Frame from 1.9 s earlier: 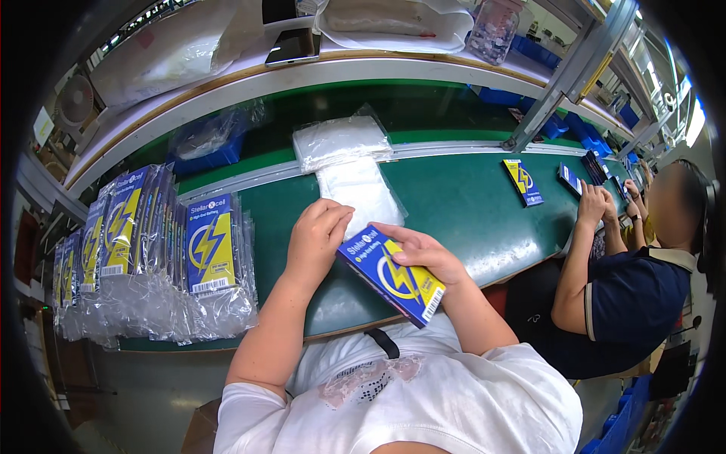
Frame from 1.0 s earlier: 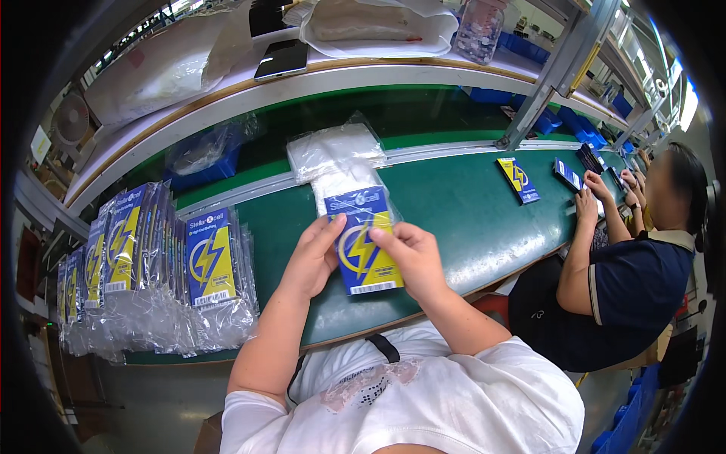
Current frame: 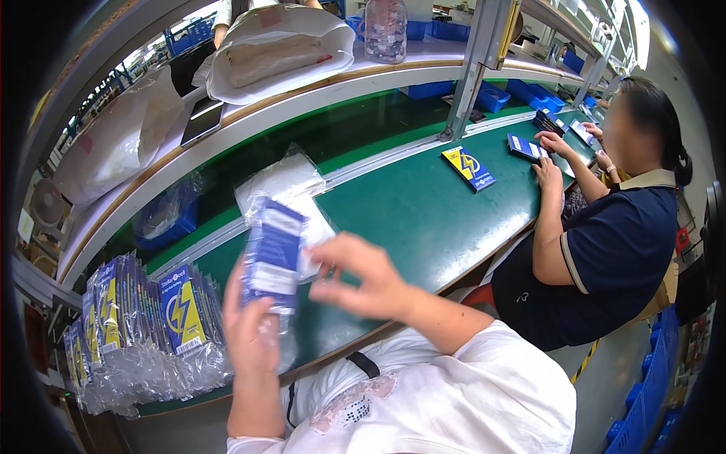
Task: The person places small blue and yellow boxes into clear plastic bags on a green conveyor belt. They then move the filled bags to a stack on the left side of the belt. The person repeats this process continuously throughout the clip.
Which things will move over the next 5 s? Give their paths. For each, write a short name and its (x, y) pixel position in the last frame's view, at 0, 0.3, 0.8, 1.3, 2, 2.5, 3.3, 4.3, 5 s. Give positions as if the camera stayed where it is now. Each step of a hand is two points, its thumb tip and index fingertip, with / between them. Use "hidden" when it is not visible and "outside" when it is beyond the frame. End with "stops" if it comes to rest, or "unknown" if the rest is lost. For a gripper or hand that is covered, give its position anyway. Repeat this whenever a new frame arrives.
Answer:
blue and yellow box: (273, 257) (169, 293) (172, 308) stops
clear plastic bag: (272, 270) (174, 307) (176, 321) stops
blue and yellow box: (467, 168) (470, 168) (377, 213) (383, 252) (334, 293) (343, 288) (347, 288) (341, 288) (307, 271)
left hand: (265, 298)/(253, 254) (204, 322)/(174, 297) (275, 294)/(259, 261) (296, 262)/(298, 249) (298, 277)/(298, 263) (302, 287)/(304, 270) (296, 286)/(290, 258) (288, 278)/(295, 263) (296, 276)/(304, 263)
right hand: (320, 289)/(310, 254) (418, 157)/(434, 143) (382, 233)/(398, 205) (394, 275)/(388, 218) (337, 278)/(321, 261) (344, 272)/(343, 253) (348, 273)/(336, 250) (338, 272)/(332, 251) (347, 291)/(338, 248)

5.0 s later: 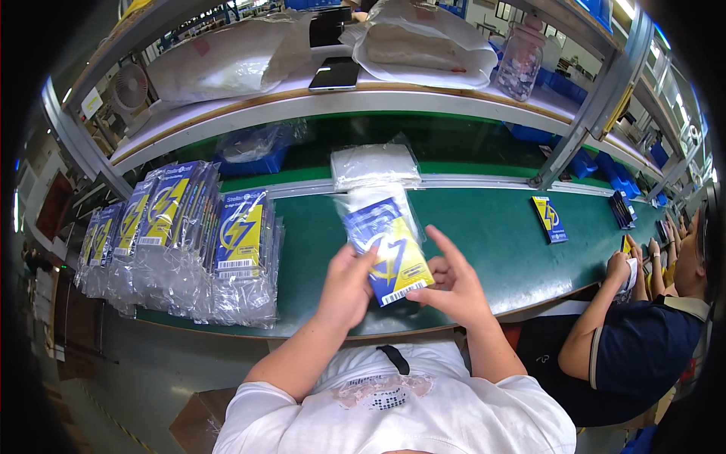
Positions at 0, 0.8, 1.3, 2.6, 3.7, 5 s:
blue and yellow box: (387, 251) (283, 207) (240, 215) (235, 229) stops
clear plastic bag: (380, 227) (286, 212) (240, 231) (235, 242) stops
blue and yellow box: hidden (534, 210) (538, 213) (478, 231) (405, 266) (431, 223)
clear plastic bag: hidden (387, 221) (387, 221) (385, 221) (380, 216) (435, 240)
left hand: (377, 250)/(387, 242) (282, 242)/(275, 193) (255, 243)/(238, 209) (372, 248)/(377, 240) (359, 241)/(361, 233) (399, 281)/(420, 274)
right hand: (417, 283)/(423, 242) (419, 292)/(418, 260) (507, 196)/(525, 187) (472, 232)/(491, 221) (413, 250)/(406, 237) (458, 256)/(462, 227)

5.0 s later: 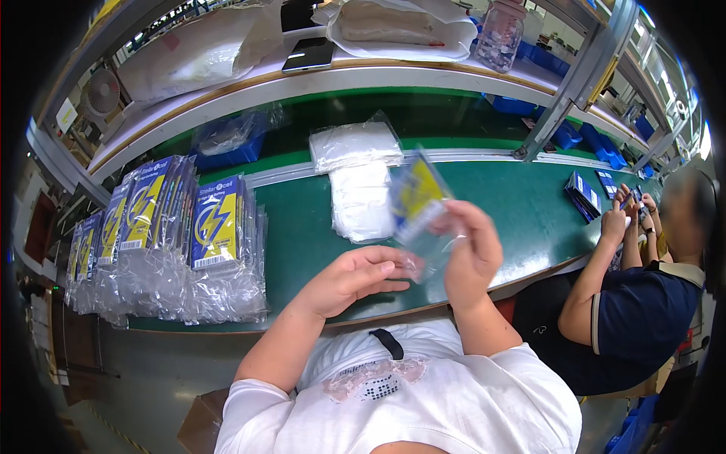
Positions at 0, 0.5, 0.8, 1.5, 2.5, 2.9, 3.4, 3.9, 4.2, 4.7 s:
blue and yellow box: (434, 198) (434, 198) (434, 198) (436, 192) (395, 248) (392, 233) (397, 207) (411, 231) (416, 254) (223, 202)
blue and yellow box: (417, 199) (326, 186) (214, 210) (217, 217) (217, 217) (217, 217) (217, 217) (217, 217) (217, 217) hidden
clear plastic bag: (423, 216) (322, 202) (216, 225) (218, 231) (218, 231) (218, 231) (218, 231) (218, 231) (218, 231) hidden
clear plastic bag: (362, 202) (362, 202) (362, 202) (366, 202) (367, 195) (379, 206) (396, 205) (407, 249) (407, 271) (224, 218)
left hand: (389, 261)/(410, 253) (317, 230)/(307, 179) (244, 236)/(230, 207) (352, 235)/(364, 223) (344, 222)/(347, 212) (363, 222)/(356, 209) (391, 238)/(404, 233) (395, 245)/(402, 238) (395, 258)/(414, 250) (233, 228)/(216, 200)
right hand: (448, 231)/(451, 201) (385, 291)/(373, 257) (406, 258)/(400, 238) (429, 207)/(455, 186) (400, 237)/(387, 216) (402, 229)/(410, 229) (397, 254)/(426, 184) (412, 259)/(404, 253) (387, 308)/(380, 286) (404, 262)/(397, 242)

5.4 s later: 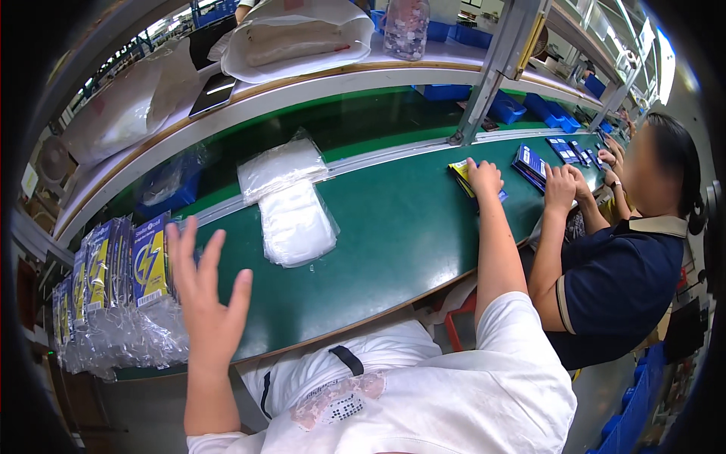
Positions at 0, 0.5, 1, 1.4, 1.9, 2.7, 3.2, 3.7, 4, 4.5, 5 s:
blue and yellow box: (481, 188) (419, 228) (362, 222) (362, 222) (362, 222) (362, 222) (362, 222) (362, 222) (362, 222) (362, 222) (350, 214)
blue and yellow box: (472, 178) (428, 219) (398, 205) (381, 201) (308, 268) (327, 250) (301, 246) (332, 186) (317, 250) (136, 244) (147, 246)
clear plastic bag: (297, 225) (297, 225) (295, 223) (297, 220) (289, 214) (284, 214) (280, 187) (348, 194) (329, 258) (149, 245) (154, 256)
left hand: (235, 274)/(218, 233) (285, 274)/(284, 253) (288, 252)/(292, 246) (296, 237)/(293, 225) (292, 233)/(290, 226) (287, 238)/(286, 227) (302, 231)/(309, 213) (321, 269)/(348, 256) (313, 233)/(345, 223) (172, 280)/(156, 240) (165, 261)/(140, 244)
right hand: (466, 158)/(479, 164) (448, 187)/(456, 196) (403, 211)/(418, 203) (397, 202)/(397, 182) (321, 249)/(307, 228) (338, 236)/(333, 213) (321, 235)/(325, 225) (367, 211)/(368, 190) (334, 265)/(325, 252) (330, 280)/(323, 257) (340, 227)/(341, 213)

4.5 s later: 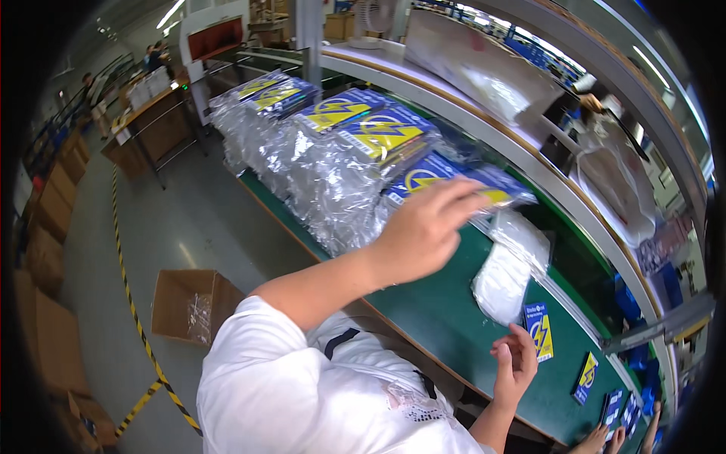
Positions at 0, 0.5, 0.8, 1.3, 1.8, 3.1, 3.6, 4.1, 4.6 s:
blue and yellow box: (539, 331) (540, 322) (532, 322) (545, 343) (503, 334) (488, 320) (506, 311) (534, 296) (523, 331)
blue and yellow box: (488, 190) (449, 181) (433, 183) stops
clear plastic bag: (476, 195) (439, 190) (425, 192) stops
clear plastic bag: (501, 284) (501, 284) (501, 284) (504, 283) (512, 276) (506, 275) (514, 282) (536, 291) (512, 338)
left hand: (449, 226)/(480, 198) (439, 202)/(437, 169) (486, 315)/(501, 306) (495, 296)/(508, 285) (495, 302)/(512, 287) (480, 277)/(495, 273) (501, 290)/(503, 271) (505, 314)/(517, 317) (513, 323)/(524, 318)
right hand: (501, 345)/(512, 328) (531, 323)/(539, 317) (519, 333)/(547, 319) (563, 330)/(539, 315) (513, 325)/(508, 303) (503, 313)/(503, 297) (519, 313)/(516, 317) (510, 319)/(555, 296) (492, 351)/(495, 338)

